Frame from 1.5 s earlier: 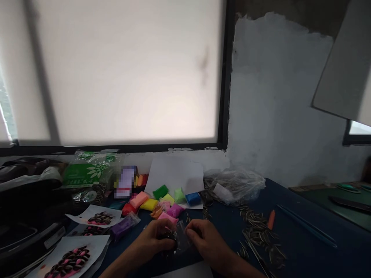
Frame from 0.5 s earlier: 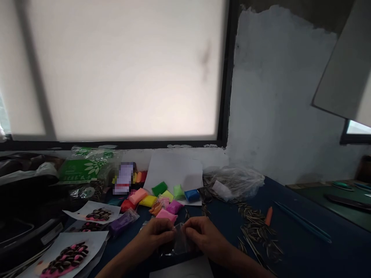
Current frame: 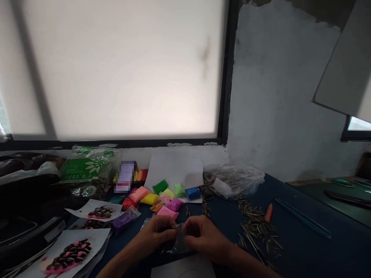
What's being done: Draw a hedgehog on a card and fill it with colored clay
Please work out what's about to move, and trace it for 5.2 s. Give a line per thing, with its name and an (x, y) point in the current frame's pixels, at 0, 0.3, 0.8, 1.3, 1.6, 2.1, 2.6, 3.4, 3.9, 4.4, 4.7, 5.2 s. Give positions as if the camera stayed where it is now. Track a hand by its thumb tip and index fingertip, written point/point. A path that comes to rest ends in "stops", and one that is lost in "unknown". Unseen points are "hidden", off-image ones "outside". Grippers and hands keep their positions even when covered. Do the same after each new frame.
small clear zip bag of black clay: (174, 239) (177, 229) (176, 234) (174, 235) (175, 235) (175, 236) (174, 235) (173, 233) (173, 232) (172, 230) (170, 227) (171, 225)
left hand: (183, 231)/(178, 233) (178, 242)/(179, 227) (181, 230)/(176, 228) (182, 229)/(176, 228) (181, 233)/(175, 227) (182, 224)/(175, 232) (181, 233)/(174, 228) (180, 232)/(176, 227) (179, 234)/(174, 227) (182, 233)/(176, 230) (180, 231)/(173, 227) (167, 226)/(168, 225)
right hand: (185, 242)/(182, 239) (189, 230)/(188, 227) (191, 234)/(185, 233) (188, 231)/(181, 234) (187, 233)/(177, 235) (182, 232)/(177, 233) (182, 235)/(177, 238) (185, 236)/(179, 241) (182, 239)/(178, 242) (180, 234)/(179, 241) (181, 233)/(179, 238) (181, 221)/(181, 226)

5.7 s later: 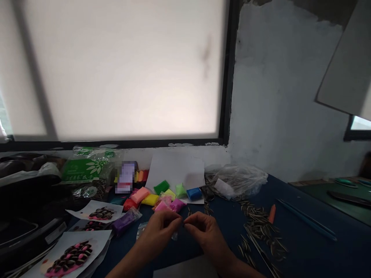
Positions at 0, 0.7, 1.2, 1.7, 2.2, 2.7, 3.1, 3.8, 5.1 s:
tiny piece of black clay: (183, 222) hidden hidden hidden hidden hidden (183, 231) (182, 232) outside
left hand: (185, 217)/(180, 230) (183, 222)/(174, 228) (182, 215)/(172, 229) (184, 215)/(174, 232) (186, 219)/(178, 234) (187, 218)/(177, 239) (192, 224)/(178, 244) (189, 231)/(182, 245) (175, 230)/(178, 237)
right hand: (181, 223)/(183, 227) (182, 223)/(187, 230) (183, 222)/(191, 238) (183, 228)/(185, 234) (182, 228)/(189, 237) (181, 232)/(182, 235) (182, 237)/(182, 237) (184, 236)/(182, 237) outside

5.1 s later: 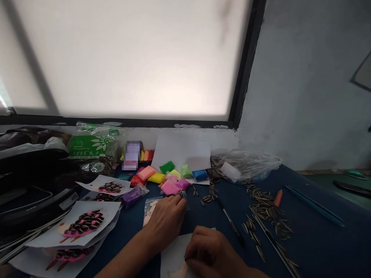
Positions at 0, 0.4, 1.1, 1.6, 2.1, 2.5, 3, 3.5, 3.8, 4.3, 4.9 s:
tiny piece of black clay: (186, 260) (185, 263) (189, 237) (197, 213) (196, 214) (201, 213) hidden hidden hidden hidden hidden
left hand: (182, 207)/(184, 213) (182, 207)/(184, 213) (183, 202)/(187, 206) (200, 212)/(197, 220) (201, 215)/(196, 222) (196, 217)/(193, 220) (179, 203)/(181, 205) (188, 199)/(184, 201) (187, 194)/(181, 198) (192, 196)/(183, 202) (183, 203)/(180, 208)
right hand: (192, 264)/(187, 266) (190, 265)/(183, 268) (194, 238)/(192, 244) (201, 214)/(197, 222) (201, 216)/(198, 223) (205, 214)/(201, 218) (205, 226)/(203, 230) (194, 227)/(196, 229) (191, 218)/(199, 233) (193, 231)/(194, 235) (194, 226)/(193, 232)

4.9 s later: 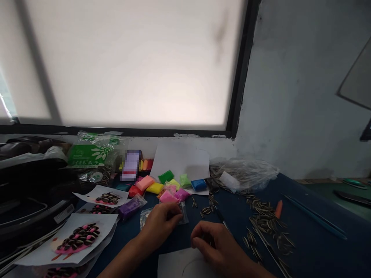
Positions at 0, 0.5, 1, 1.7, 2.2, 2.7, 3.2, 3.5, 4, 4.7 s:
left hand: (182, 214)/(179, 220) (178, 219)/(182, 227) (177, 217)/(180, 225) stops
right hand: (193, 240)/(192, 247) (190, 235)/(204, 251) (191, 245)/(190, 253) (188, 259)/(199, 274) (188, 272)/outside (191, 269)/outside (184, 271)/outside (185, 269)/outside (184, 270)/outside (184, 277)/outside

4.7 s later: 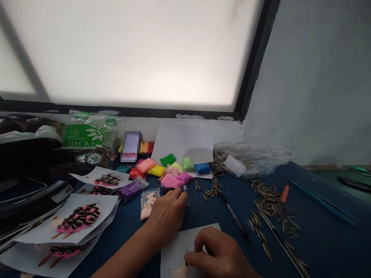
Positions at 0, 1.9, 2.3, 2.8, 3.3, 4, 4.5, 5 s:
small clear zip bag of black clay: (173, 194) (173, 194) (173, 194) (173, 194) (184, 201) stops
left hand: (183, 199)/(184, 206) (182, 180)/(173, 192) (187, 181)/(177, 193) (189, 182)/(178, 201) (178, 208)/(184, 192) (177, 205)/(181, 197) (186, 192)/(179, 197) (187, 194)/(181, 197)
right hand: (189, 257)/(186, 258) (202, 222)/(192, 220) (189, 196)/(188, 203) (183, 191)/(183, 194) (193, 197)/(187, 197) (187, 197)/(183, 199) stops

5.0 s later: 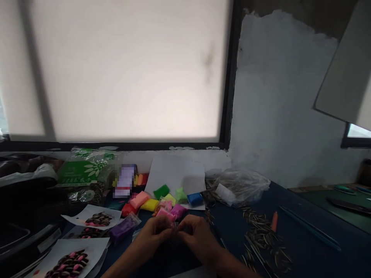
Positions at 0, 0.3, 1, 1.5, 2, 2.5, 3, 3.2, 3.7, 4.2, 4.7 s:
left hand: (178, 229)/(172, 232) (178, 221)/(166, 230) (180, 226)/(173, 231) (183, 229)/(169, 232) (184, 231)/(170, 233) (180, 236)/(173, 226) (173, 241)/(174, 229) (173, 238)/(173, 230) (176, 236)/(173, 237) (176, 228)/(174, 232) (175, 225)/(171, 225)
right hand: (179, 234)/(173, 235) (181, 236)/(170, 236) (180, 235)/(174, 235) (177, 239)/(173, 239) (177, 239)/(174, 240) (177, 238)/(173, 238) (175, 229)/(175, 235) (177, 224)/(176, 234) (176, 242)/(175, 240) (177, 237)/(171, 245) (174, 238)/(162, 235)

